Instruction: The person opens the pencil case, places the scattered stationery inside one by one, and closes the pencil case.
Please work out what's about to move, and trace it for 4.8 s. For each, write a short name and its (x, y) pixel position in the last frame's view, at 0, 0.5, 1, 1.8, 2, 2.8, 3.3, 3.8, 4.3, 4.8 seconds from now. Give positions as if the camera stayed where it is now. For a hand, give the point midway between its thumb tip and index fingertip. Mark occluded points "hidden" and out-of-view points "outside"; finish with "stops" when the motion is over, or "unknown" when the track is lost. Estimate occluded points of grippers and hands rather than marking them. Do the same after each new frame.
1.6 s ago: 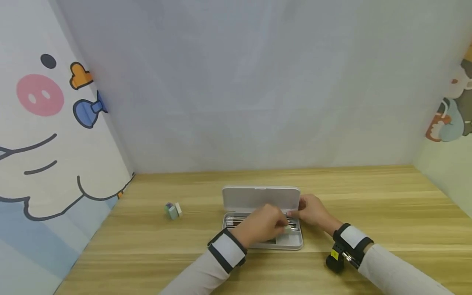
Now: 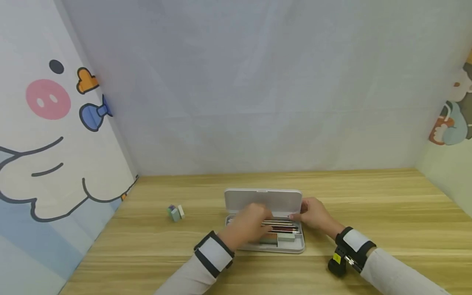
purple and green eraser: (171, 208) (171, 208) (171, 208) (170, 210) (169, 208) (206, 207) (229, 225) (236, 237) stops
left hand: (265, 222) (200, 198) (169, 205) (174, 208) (172, 205) (204, 205) (225, 221) (231, 231) stops

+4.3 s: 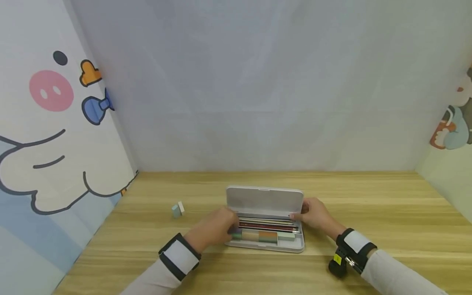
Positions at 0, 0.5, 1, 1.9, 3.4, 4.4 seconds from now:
light blue eraser: (176, 211) (176, 211) (176, 211) (177, 212) (238, 216) (286, 232)
left hand: (230, 229) (230, 229) (208, 201) (176, 205) (236, 215) (279, 229)

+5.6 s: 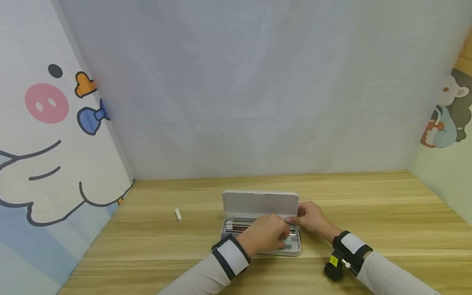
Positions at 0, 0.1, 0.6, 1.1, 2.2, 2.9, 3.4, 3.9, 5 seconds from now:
white eraser: (178, 215) (178, 215) (178, 215) hidden (181, 220) (237, 214) (287, 228) (288, 241) (284, 244)
left hand: (278, 237) (278, 237) (262, 224) (209, 202) (180, 208) (234, 213) (279, 226) (283, 238) unknown

